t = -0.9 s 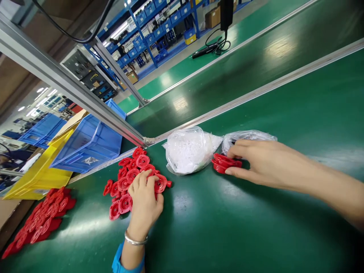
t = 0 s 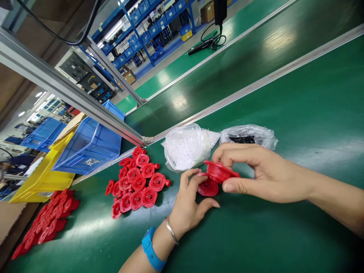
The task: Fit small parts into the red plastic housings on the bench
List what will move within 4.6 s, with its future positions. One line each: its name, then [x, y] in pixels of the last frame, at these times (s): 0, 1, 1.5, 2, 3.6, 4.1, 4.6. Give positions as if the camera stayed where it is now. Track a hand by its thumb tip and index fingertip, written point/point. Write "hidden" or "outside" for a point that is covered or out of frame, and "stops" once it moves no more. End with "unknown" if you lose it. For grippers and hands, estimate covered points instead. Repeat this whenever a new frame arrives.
red plastic housing: [208, 187] [210, 222] stops
red plastic housing: [221, 171] [209, 179] stops
left hand: [216, 202]/[207, 177] [185, 155]/[185, 153] [183, 161]/[183, 157] [176, 202]/[175, 199] [197, 219]/[201, 215] [189, 230]/[206, 224] [197, 220]/[203, 216]

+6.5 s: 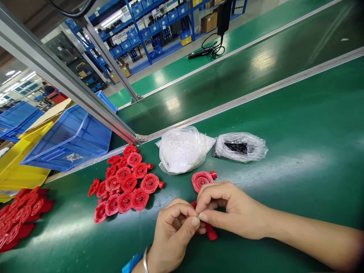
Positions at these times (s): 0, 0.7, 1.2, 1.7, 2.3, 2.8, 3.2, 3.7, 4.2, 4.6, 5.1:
red plastic housing: [208, 227] [208, 227] [208, 227] [208, 227] [194, 214] [194, 214] [195, 215] [199, 215] [199, 219] [158, 192] [156, 193]
red plastic housing: [202, 180] [202, 180] [202, 180] [202, 180] [202, 180] [202, 180] [202, 180] [202, 180] [202, 180] [203, 182] [200, 188]
left hand: [198, 220]/[200, 225] [198, 216]/[199, 223] [199, 219]/[200, 225] [194, 213]/[197, 219] [211, 237]/[196, 198] [204, 232]/[189, 194] [202, 230]/[191, 198] [209, 240]/[191, 195] [211, 247]/[196, 202] [161, 212]/[166, 192] [182, 156]/[181, 156]
right hand: [199, 218]/[202, 219] [200, 214]/[201, 216] [199, 218]/[202, 215] [205, 217]/[197, 219] [205, 207]/[203, 211] [205, 210]/[202, 215] [204, 210]/[202, 217] [201, 212]/[197, 200] [198, 216]/[196, 204] [214, 187]/[205, 176] [234, 145]/[237, 150]

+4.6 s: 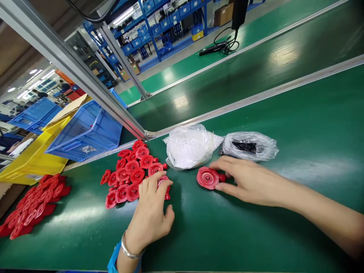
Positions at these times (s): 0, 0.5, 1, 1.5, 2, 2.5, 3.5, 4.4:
left hand: [166, 203]/[172, 185] [188, 153]/[187, 153] [184, 161]/[181, 162] [196, 202]/[191, 194] [201, 212]/[198, 206] [198, 209]/[197, 204] [201, 204]/[199, 202] [200, 201]/[198, 201]
right hand: [219, 184]/[211, 173] [242, 144]/[245, 149] [244, 146]/[247, 152] [230, 154]/[231, 157] [208, 208]/[203, 210] [208, 208]/[196, 207] [209, 203]/[196, 200] [207, 201]/[197, 197]

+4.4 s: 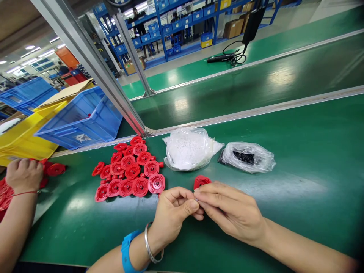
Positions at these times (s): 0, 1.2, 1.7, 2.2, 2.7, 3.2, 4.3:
red plastic housing: [202, 183] [203, 187] [199, 188] [200, 193] [203, 201] [200, 200] hidden
left hand: [198, 202]/[195, 202] [217, 215]/[200, 175] [216, 216]/[195, 173] [217, 225]/[197, 175] [219, 234]/[199, 179] [217, 236]/[197, 180] unknown
right hand: [205, 202]/[197, 197] [214, 180]/[209, 184] [208, 187]/[200, 187] [206, 189]/[203, 190] [199, 196]/[204, 191] [198, 196]/[203, 192] [231, 157]/[232, 154]

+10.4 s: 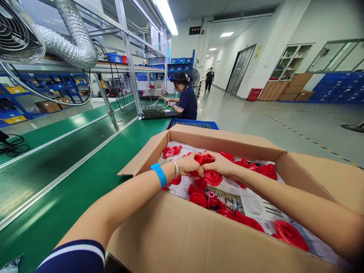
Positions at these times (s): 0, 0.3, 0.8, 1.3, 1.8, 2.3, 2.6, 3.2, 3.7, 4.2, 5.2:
bunch of red plastic housings: [205, 167] [203, 169] [201, 165] [150, 158] hidden outside outside outside outside stops
left hand: [205, 177]/[204, 157] [192, 179]/[192, 159] [198, 173]/[198, 155] [136, 177]/[136, 142] unknown
right hand: [203, 168]/[199, 159] [206, 180]/[203, 169] [194, 164]/[196, 163] unknown

